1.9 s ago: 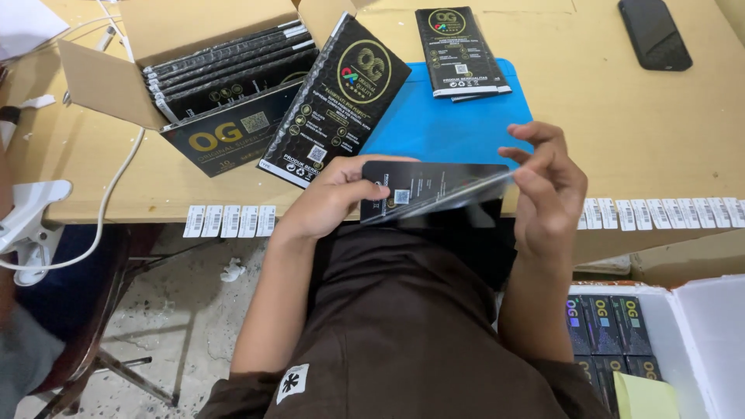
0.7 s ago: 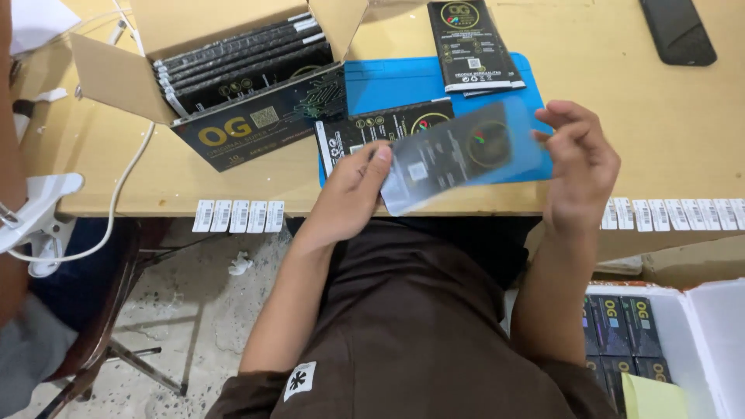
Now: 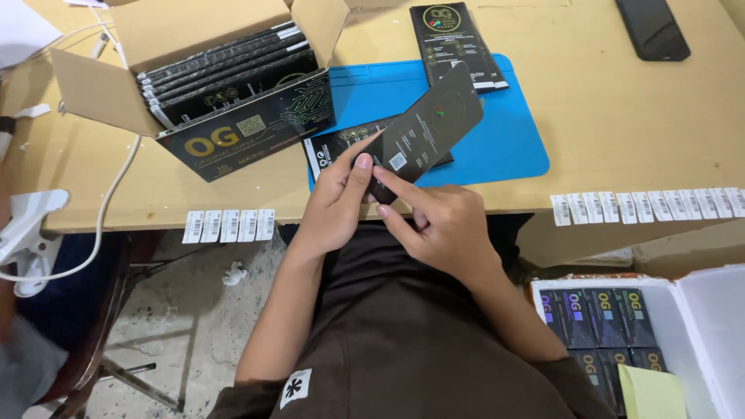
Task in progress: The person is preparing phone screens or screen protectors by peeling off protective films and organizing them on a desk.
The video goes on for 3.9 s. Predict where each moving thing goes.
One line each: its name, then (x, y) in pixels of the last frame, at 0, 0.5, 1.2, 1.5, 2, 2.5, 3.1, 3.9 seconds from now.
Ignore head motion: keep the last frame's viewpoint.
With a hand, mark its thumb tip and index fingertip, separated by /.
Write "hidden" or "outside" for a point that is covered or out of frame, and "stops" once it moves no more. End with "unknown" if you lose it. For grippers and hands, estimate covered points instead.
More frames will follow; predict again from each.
phone screen with printed film and orange cable: (419, 132) (434, 155) (518, 160) (532, 171) (516, 182) (503, 183) (525, 167) (391, 121)
black OG packaging sleeve: (361, 145) (361, 145) (378, 151) (385, 139) (374, 82) (353, 74) (338, 94) (338, 94)
left hand: (359, 160)/(383, 135) (358, 168)/(391, 146) (376, 178)/(366, 127) (391, 166)/(371, 121) (455, 133)/(400, 85) (397, 133)/(403, 85) (421, 254)/(404, 160) (376, 162)/(404, 154)
right hand: (384, 205)/(376, 172) (531, 135)/(508, 110) (596, 139)/(568, 121) (614, 148)/(569, 142) (599, 154)/(566, 151) (584, 153)/(552, 153) (609, 152)/(585, 135) (439, 192)/(423, 179)

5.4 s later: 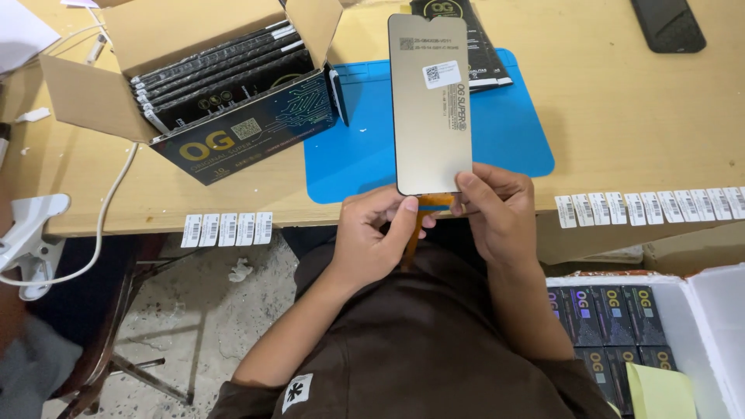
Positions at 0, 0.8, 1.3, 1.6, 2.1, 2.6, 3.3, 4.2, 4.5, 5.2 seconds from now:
phone screen with printed film and orange cable: (431, 105) (530, 63) (450, 92) (442, 98) (430, 106) (463, 228) (415, 195) (432, 160) (423, 162) (474, 192)
small white barcode sticker: (263, 228) (263, 228) (263, 228) (263, 228) (263, 228) (263, 228) hidden (427, 178) (420, 176) (460, 202)
left hand: (417, 197)/(433, 207) (450, 239)/(455, 185) (464, 315)/(465, 292) (465, 326)/(464, 289) (367, 225)/(326, 156) (401, 269)/(399, 255) (377, 247)/(380, 240) (404, 198)/(412, 191) (402, 197)/(404, 185) (409, 214)/(424, 197)
right hand: (465, 179)/(454, 168) (536, 150)/(529, 144) (474, 169)/(463, 167) (470, 168)/(471, 202) (454, 182)/(453, 211) (332, 227)/(316, 210) (338, 186)/(359, 194) (422, 176)/(426, 159) (433, 169)/(491, 122) (472, 208)/(492, 194)

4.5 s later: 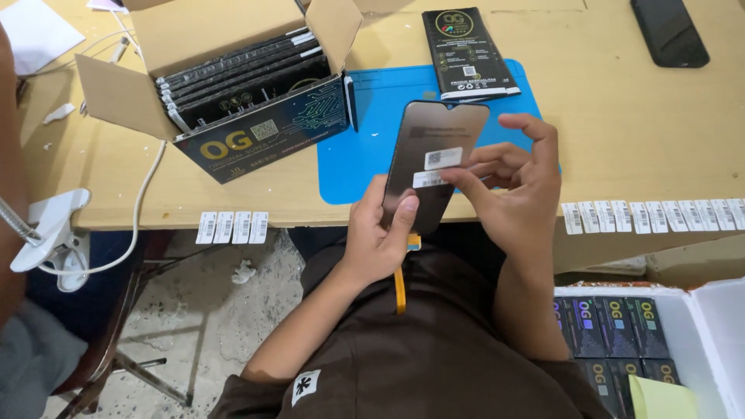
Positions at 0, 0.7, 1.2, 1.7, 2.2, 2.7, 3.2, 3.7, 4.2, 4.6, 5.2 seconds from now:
phone screen with printed film and orange cable: (433, 165) (482, 196) (545, 173) (543, 176) (547, 157) (546, 159) (638, 148) (516, 167) hidden hidden hidden
black OG packaging sleeve: (352, 102) (352, 102) (355, 87) (359, 69) (381, 163) (373, 159) (415, 200) (414, 195) (432, 213) (261, 100) (221, 25)
small white barcode sticker: (431, 178) (467, 206) (541, 191) (536, 193) (550, 169) (551, 172) (632, 152) hidden hidden hidden hidden
left hand: (413, 199)/(415, 187) (421, 214)/(434, 199) (372, 104)/(341, 78) (330, 99)/(335, 126) (334, 197)/(340, 159) (417, 179)/(361, 119) (436, 230)/(433, 164) (447, 220)/(438, 159) (453, 241)/(435, 172) (256, 97)/(258, 77) (226, 51)/(229, 4)
right hand: (443, 172)/(500, 128) (479, 213)/(499, 199) (552, 198)/(591, 146) (550, 200)/(579, 158) (562, 174)/(648, 105) (560, 174)/(657, 111) (631, 152)/(738, 154) (518, 194)/(567, 166) (505, 227)/(531, 200) (516, 230)/(552, 207) (498, 216)/(493, 210)

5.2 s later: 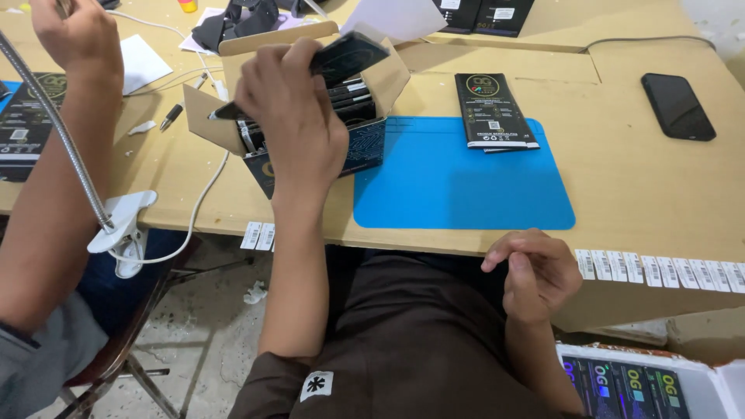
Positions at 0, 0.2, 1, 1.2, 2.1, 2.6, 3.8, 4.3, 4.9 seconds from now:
black OG packaging sleeve: (309, 73) (317, 84) (302, 115) stops
black OG packaging sleeve: (494, 111) (494, 111) (494, 111) (494, 111) (494, 111) (519, 102) (489, 278) (482, 260) (425, 142)
phone screen with printed film and orange cable: hidden hidden hidden hidden hidden hidden hidden (544, 256) (663, 219)
left hand: (307, 92)/(319, 60) (316, 110)/(338, 45) (362, 115)/(338, 121) (367, 114)/(330, 102) (375, 145)/(352, 117) (373, 147)/(352, 118) (506, 298)/(504, 236) (486, 288)/(506, 220) (477, 136)/(428, 110)
right hand: (516, 250)/(512, 244) (511, 249)/(504, 244) (493, 242)/(484, 235) (489, 237)/(482, 227) (525, 146)/(532, 117) (533, 134)/(559, 122) (592, 297)/(557, 281) (539, 260)/(547, 258) (735, 248)/(719, 272)

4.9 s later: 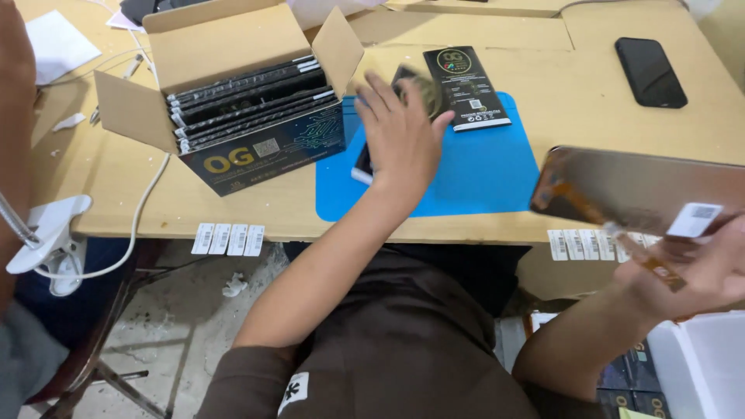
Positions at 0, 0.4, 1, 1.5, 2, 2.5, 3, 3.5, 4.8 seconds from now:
black OG packaging sleeve: (398, 122) (388, 140) (374, 120) stops
phone screen with printed film and orange cable: (646, 196) (614, 208) (595, 215) (584, 221) (486, 216) (462, 168) (448, 169) (442, 165) (456, 154)
left hand: (453, 113)/(399, 86) (421, 195)/(402, 156) (425, 170)/(389, 165) (426, 187)/(431, 186) (426, 253)/(439, 257) (437, 256)/(436, 243) (427, 242)/(453, 267) (449, 249)/(439, 258) (466, 347)/(473, 307)
right hand: (718, 223)/(701, 248) (697, 220)/(716, 194) (674, 218)/(670, 226) (673, 226)/(692, 221) (539, 221)/(531, 189) (457, 229)/(450, 230) (465, 214)/(452, 219) (456, 212)/(447, 219) (467, 202)/(456, 211)

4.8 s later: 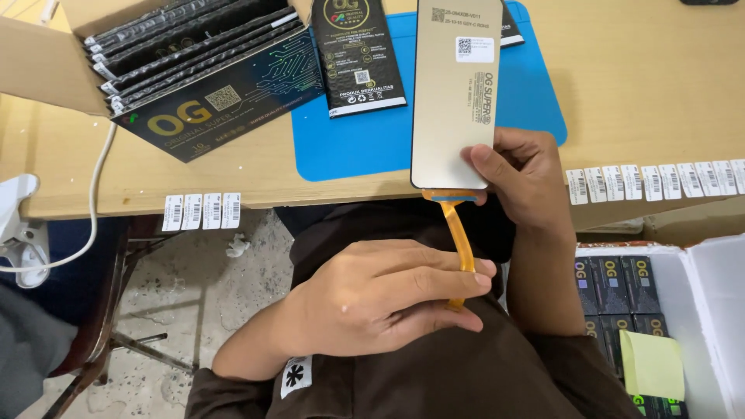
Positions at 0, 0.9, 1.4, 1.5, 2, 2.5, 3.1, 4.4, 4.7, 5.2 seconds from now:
phone screen with printed film and orange cable: (456, 87) (422, 165) (416, 111) (403, 116) (418, 118) (402, 111) (392, 83) (423, 140) (436, 188) (427, 174)
left hand: (475, 327)/(483, 285) (450, 222)/(450, 227) (337, 141)/(352, 128) (317, 140)/(316, 120) (369, 167)/(357, 125) (357, 146)/(355, 131) (348, 150)/(341, 116) (378, 166)/(377, 142) (377, 180)/(375, 188) (359, 153)/(316, 183)
right hand: (471, 148)/(458, 159) (457, 194)/(454, 226) (459, 153)/(507, 74) (483, 125)/(505, 77) (516, 108)/(515, 103) (443, 153)/(445, 155) (473, 227)/(469, 226) (521, 186)/(585, 155) (541, 117)/(573, 93) (547, 125)/(565, 129)

